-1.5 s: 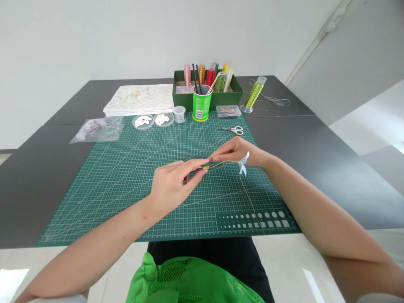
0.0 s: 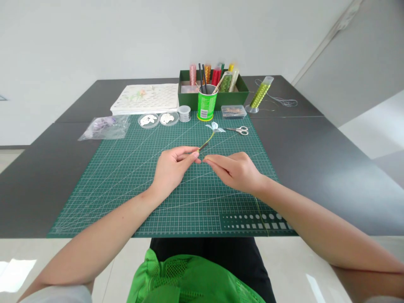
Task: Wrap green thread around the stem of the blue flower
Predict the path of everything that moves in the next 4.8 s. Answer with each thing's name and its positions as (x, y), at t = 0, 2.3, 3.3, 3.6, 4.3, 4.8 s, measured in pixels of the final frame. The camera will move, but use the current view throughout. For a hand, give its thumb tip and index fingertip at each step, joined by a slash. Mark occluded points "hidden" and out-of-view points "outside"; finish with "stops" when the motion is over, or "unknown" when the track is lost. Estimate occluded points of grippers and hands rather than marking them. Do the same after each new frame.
blue flower with stem: (208, 141) (224, 166) (228, 177) (228, 180) (218, 158) (203, 140)
green thread: (258, 205) hidden (250, 191) (251, 190) (250, 185) (252, 190)
left hand: (200, 153)/(201, 150) (212, 171)/(214, 171) (215, 181)/(213, 169) (216, 182)/(215, 172) (208, 165)/(210, 157) (196, 150)/(197, 146)

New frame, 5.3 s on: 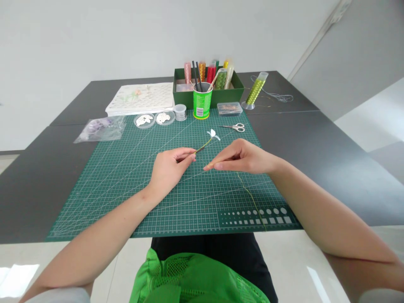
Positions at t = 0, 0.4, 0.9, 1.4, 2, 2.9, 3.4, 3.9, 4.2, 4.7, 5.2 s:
blue flower with stem: (203, 146) (211, 164) (216, 170) (217, 173) (219, 163) (212, 149) (206, 144) (202, 142) (207, 150) (216, 174) (216, 176)
green thread: (246, 189) (247, 184) (247, 183) (248, 183) (247, 185) (245, 183) (251, 191) (252, 198) (250, 194) (242, 195) (241, 194)
left hand: (195, 155)/(197, 152) (202, 168)/(205, 168) (206, 174)/(208, 176) (206, 177)/(209, 180) (205, 167)/(207, 165) (201, 160)/(206, 156) (198, 155)/(201, 150) (195, 153)/(198, 149) (198, 159)/(200, 158) (205, 177)/(207, 183) (204, 178)/(207, 186)
right hand: (213, 170)/(203, 171) (214, 154)/(198, 149) (220, 140)/(202, 146) (220, 141)/(202, 147) (232, 122)/(206, 151) (230, 116)/(217, 146) (207, 147)/(198, 152) (204, 156)/(197, 162) (209, 159)/(199, 166) (211, 152)/(199, 153) (211, 154)/(198, 153)

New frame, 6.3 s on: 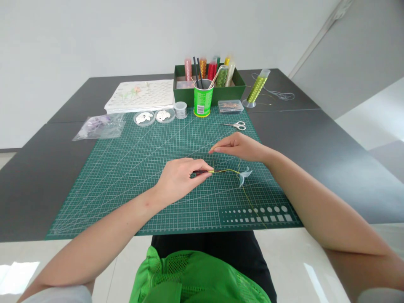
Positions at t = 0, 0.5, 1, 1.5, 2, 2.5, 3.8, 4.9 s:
blue flower with stem: (223, 171) (213, 150) (202, 142) (209, 159) (214, 167) (214, 168) (212, 149) (204, 143)
green thread: (244, 189) (243, 186) (244, 189) (247, 182) (251, 184) (249, 182) (247, 182) (255, 197)
left hand: (209, 173)/(211, 173) (203, 159)/(204, 158) (195, 152)/(195, 151) (202, 164)/(202, 167) (204, 171)/(204, 175) (205, 172)/(205, 175) (203, 158)/(207, 155) (196, 152)/(198, 148)
right hand: (213, 151)/(208, 155) (211, 159)/(207, 162) (212, 179)/(204, 180) (214, 149)/(197, 142) (219, 148)/(201, 146) (221, 146)/(203, 145) (219, 151)/(211, 154) (205, 160)/(195, 161)

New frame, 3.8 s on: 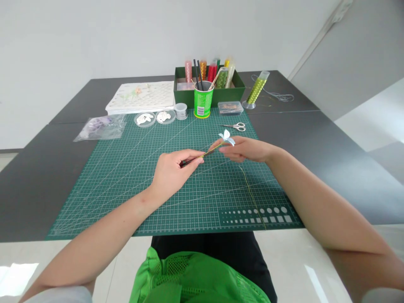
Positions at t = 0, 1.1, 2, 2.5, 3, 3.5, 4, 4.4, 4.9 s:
blue flower with stem: (212, 150) (204, 144) (221, 172) (210, 148) (202, 142) (208, 156) (220, 171) (208, 157) (203, 143)
green thread: (247, 183) (255, 198) (248, 186) (246, 183) (247, 186) (243, 183) (252, 175) (261, 177) (239, 183)
left hand: (203, 159)/(207, 156) (196, 153)/(199, 149) (209, 175)/(212, 177) (199, 156)/(204, 155) (194, 151)/(198, 148) (197, 160)/(200, 159) (206, 173)/(209, 172) (199, 163)/(202, 163) (194, 152)/(199, 150)
right hand: (219, 152)/(211, 155) (205, 161)/(195, 162) (214, 144)/(207, 145) (212, 159)/(207, 159) (211, 176)/(203, 178) (211, 146)/(199, 147) (219, 137)/(207, 132) (237, 145)/(218, 148) (206, 150)/(200, 141)

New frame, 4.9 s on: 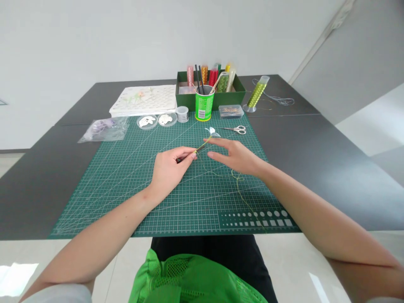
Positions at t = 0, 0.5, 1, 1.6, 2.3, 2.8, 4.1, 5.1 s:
blue flower with stem: (203, 146) (201, 145) (216, 170) (223, 175) (220, 164) (221, 169) (199, 143) (221, 172)
green thread: (238, 185) (243, 199) (240, 191) (242, 190) (243, 190) (243, 188) (244, 191) (247, 187)
left hand: (194, 154)/(199, 152) (193, 154)/(197, 152) (206, 173)/(209, 172) (210, 177)/(211, 177) (206, 169)/(208, 168) (209, 173)/(210, 173) (192, 152)/(195, 149) (209, 176)/(210, 170)
right hand: (206, 152)/(200, 143) (200, 165)/(199, 174) (214, 153)/(204, 152) (214, 152)/(209, 151) (215, 159)/(209, 161) (209, 155)/(203, 153) (211, 177)/(208, 181) (214, 147)/(209, 148)

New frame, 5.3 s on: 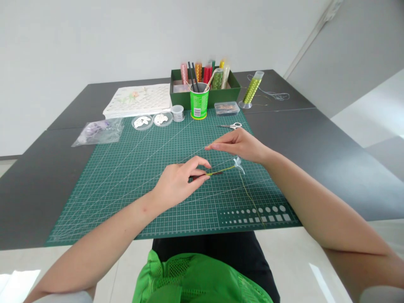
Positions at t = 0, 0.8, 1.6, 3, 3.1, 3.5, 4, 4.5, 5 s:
blue flower with stem: (220, 172) (207, 148) (201, 149) (221, 179) (222, 177) (211, 154) (206, 149) (205, 150) (200, 143)
green thread: (245, 187) (244, 177) (247, 199) (248, 184) (249, 184) (245, 182) (237, 183) (238, 184) (247, 194)
left hand: (207, 176)/(209, 168) (199, 159)/(201, 155) (193, 158)/(199, 153) (209, 182)/(212, 184) (208, 180)/(211, 182) (201, 163)/(203, 160) (198, 159)/(202, 155) (198, 159)/(201, 155) (192, 154)/(196, 149)
right hand: (209, 148)/(205, 151) (214, 135)/(208, 134) (208, 159)/(200, 159) (212, 150)/(215, 153) (211, 152)/(215, 152) (210, 158)/(211, 163) (205, 158)/(196, 159) (205, 146)/(196, 147) (200, 159)/(193, 158)

